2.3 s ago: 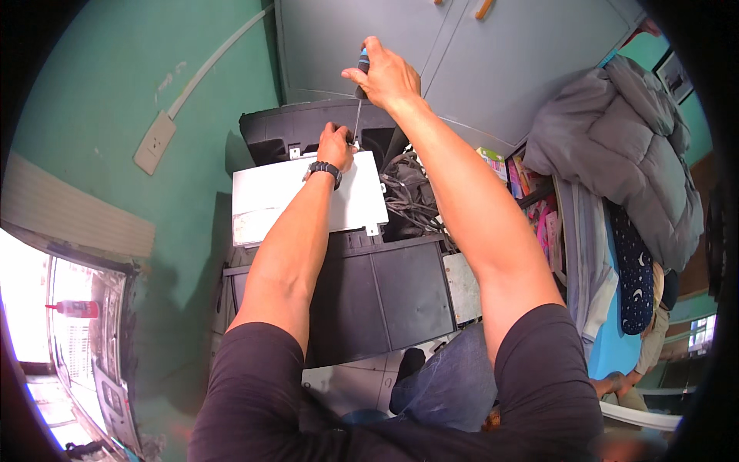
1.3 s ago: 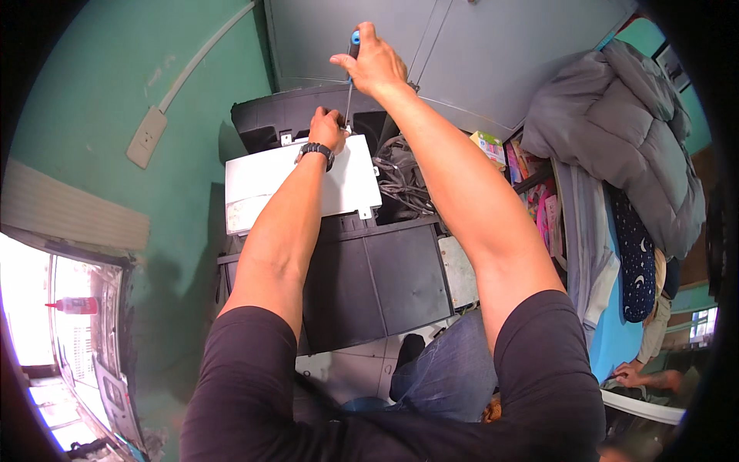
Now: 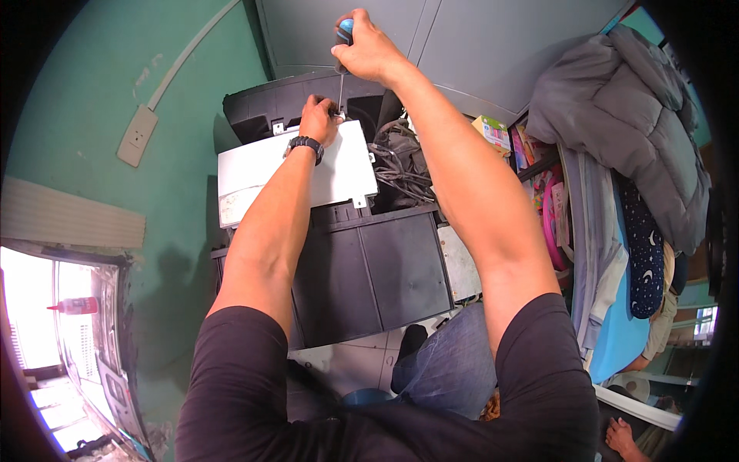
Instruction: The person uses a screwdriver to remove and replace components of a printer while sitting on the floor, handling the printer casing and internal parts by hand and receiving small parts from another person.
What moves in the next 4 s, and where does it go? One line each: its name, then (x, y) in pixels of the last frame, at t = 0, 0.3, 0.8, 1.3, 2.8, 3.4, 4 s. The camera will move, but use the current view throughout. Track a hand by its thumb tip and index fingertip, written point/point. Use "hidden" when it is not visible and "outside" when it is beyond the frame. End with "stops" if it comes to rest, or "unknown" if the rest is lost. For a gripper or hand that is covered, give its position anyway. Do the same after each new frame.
blue and black screwdriver: (343, 50) (340, 54) (330, 63) (344, 41) (447, 237) (452, 242) (455, 237)
left hand: (339, 120)/(335, 110) (338, 120)/(334, 109) (331, 121)/(326, 113) (331, 120)/(333, 113) (108, 398)/(110, 403) (538, 334)/(544, 305) (535, 340)/(539, 321)
right hand: (322, 49)/(344, 27) (325, 48)/(349, 27) (326, 52)/(326, 23) (332, 2)/(382, 0) (501, 219)/(482, 226) (505, 233)/(488, 239) (500, 231)/(476, 241)

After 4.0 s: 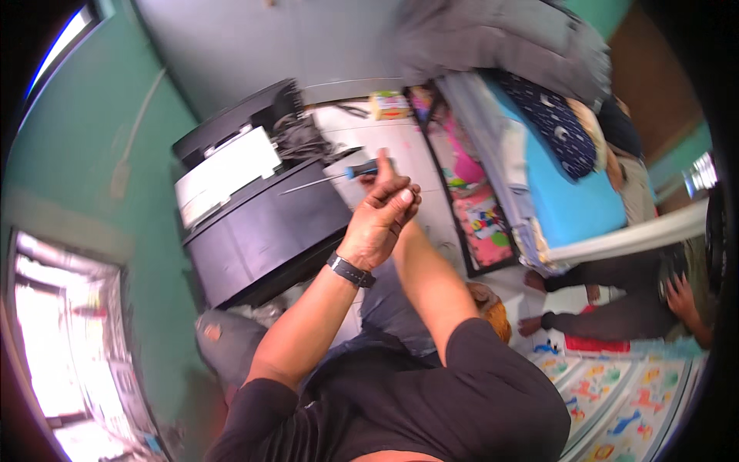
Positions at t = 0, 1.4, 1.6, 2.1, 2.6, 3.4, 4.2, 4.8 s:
blue and black screwdriver: (351, 173) (293, 179) (259, 151) (249, 138) (248, 135) (247, 136) (259, 136) (246, 135)
left hand: (405, 193)/(407, 182) (289, 222)/(288, 211) (277, 193)/(274, 185) (260, 180)/(267, 170) (266, 179)/(271, 168) (267, 180)/(271, 169) (277, 164)/(274, 163) (270, 168)/(270, 164)
right hand: (382, 153)/(372, 171) (290, 169)/(299, 128) (255, 144)/(252, 111) (241, 131)/(234, 108) (244, 131)/(234, 109) (245, 132)/(236, 111) (246, 125)/(252, 106) (230, 139)/(234, 123)

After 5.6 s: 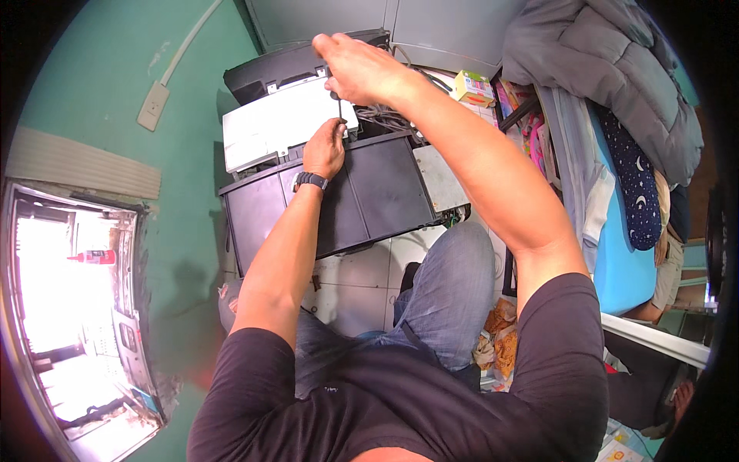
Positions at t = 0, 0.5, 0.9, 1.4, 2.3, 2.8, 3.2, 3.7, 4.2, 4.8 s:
blue and black screwdriver: (335, 92) (323, 95) (325, 112) (309, 113) (312, 107) (316, 107) (319, 107) (323, 99) (341, 95) (336, 82)
right hand: (325, 78)/(319, 54) (400, 73)/(398, 58) (406, 109)/(401, 95) (400, 105)/(386, 90) (407, 124)/(389, 116) (403, 128)/(412, 139) (405, 124)/(409, 134) (414, 130)/(416, 127) (409, 124)/(408, 102) (331, 89)/(338, 48)

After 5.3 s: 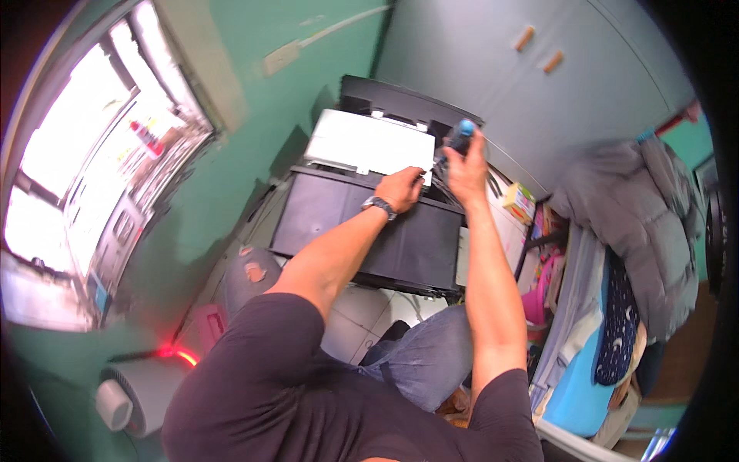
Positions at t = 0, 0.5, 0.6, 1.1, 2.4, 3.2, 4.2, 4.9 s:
blue and black screwdriver: (453, 148) (505, 155) (529, 197) (493, 263) (476, 248) (384, 120) (384, 122) (382, 115)
left hand: (426, 183)/(425, 174) (433, 187)/(431, 176) (434, 188)/(432, 175) (385, 223)/(386, 212) (275, 238)/(278, 224) (371, 165)/(372, 162) (379, 155)/(380, 151) (384, 155)/(374, 149)
right hand: (452, 149)/(472, 125) (511, 148)/(529, 135) (539, 188)/(553, 178) (511, 254)/(503, 246) (488, 241)/(501, 226) (389, 90)/(384, 88) (399, 81)/(385, 84) (362, 119)/(390, 94)

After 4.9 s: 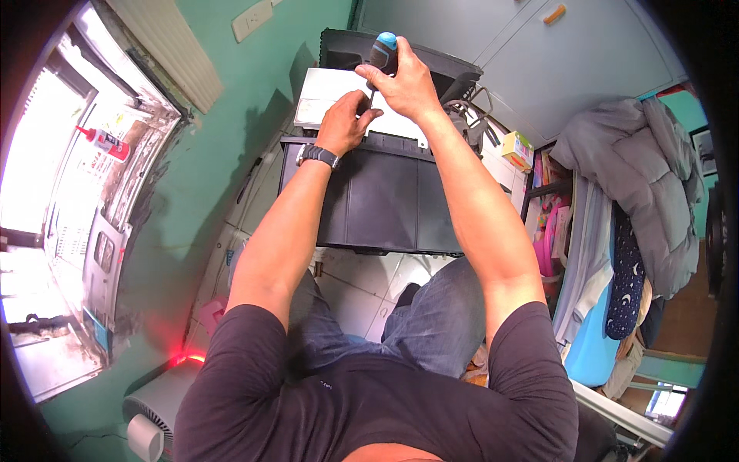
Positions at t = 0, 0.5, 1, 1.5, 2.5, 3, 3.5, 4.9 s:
blue and black screwdriver: (378, 67) (374, 74) (400, 75) (401, 72) (388, 77) (408, 85) (476, 109) (467, 130)
left hand: (381, 111)/(368, 106) (366, 135)/(367, 116) (372, 131)/(374, 122) (373, 131)/(376, 120) (375, 133)/(379, 117) (371, 132)/(380, 121) (198, 158)/(199, 146) (223, 325)/(222, 325)
right hand: (355, 74)/(383, 43) (367, 98)/(378, 84) (382, 90)/(386, 68) (387, 88)/(392, 62) (379, 88)/(382, 66) (392, 94)/(392, 78) (455, 115)/(455, 96) (454, 133)/(452, 120)

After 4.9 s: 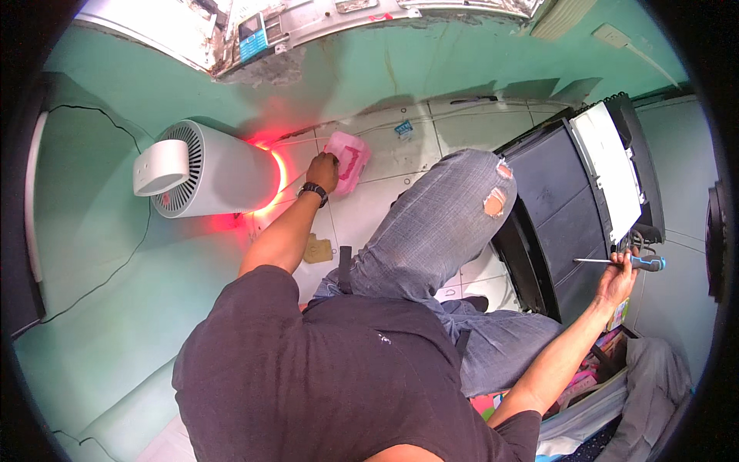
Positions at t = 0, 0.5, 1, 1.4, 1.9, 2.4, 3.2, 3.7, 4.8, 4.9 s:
blue and black screwdriver: (634, 262) (632, 263) (629, 263) (630, 260) (624, 253) (625, 259) (627, 247) (537, 49) (599, 241) (598, 253)
glue bottle with red nozzle: outside outside outside outside outside outside outside outside (580, 260) (579, 274)
left hand: (337, 163)/(335, 161) (338, 166)/(337, 165) (426, 34)/(433, 23) (468, 9)/(473, 9) (394, 169)/(395, 168) (354, 34)/(358, 15) (377, 30)/(384, 20) (385, 20)/(388, 14) (601, 191)/(605, 189) (606, 210)/(610, 207)
right hand: (628, 254)/(634, 245) (626, 253)/(633, 245) (628, 255)/(634, 247) (625, 252)/(632, 245) (620, 247)/(625, 239) (624, 252)/(628, 242) (620, 241)/(621, 234) (526, 63)/(537, 31) (541, 262)/(569, 247) (544, 272)/(570, 258)

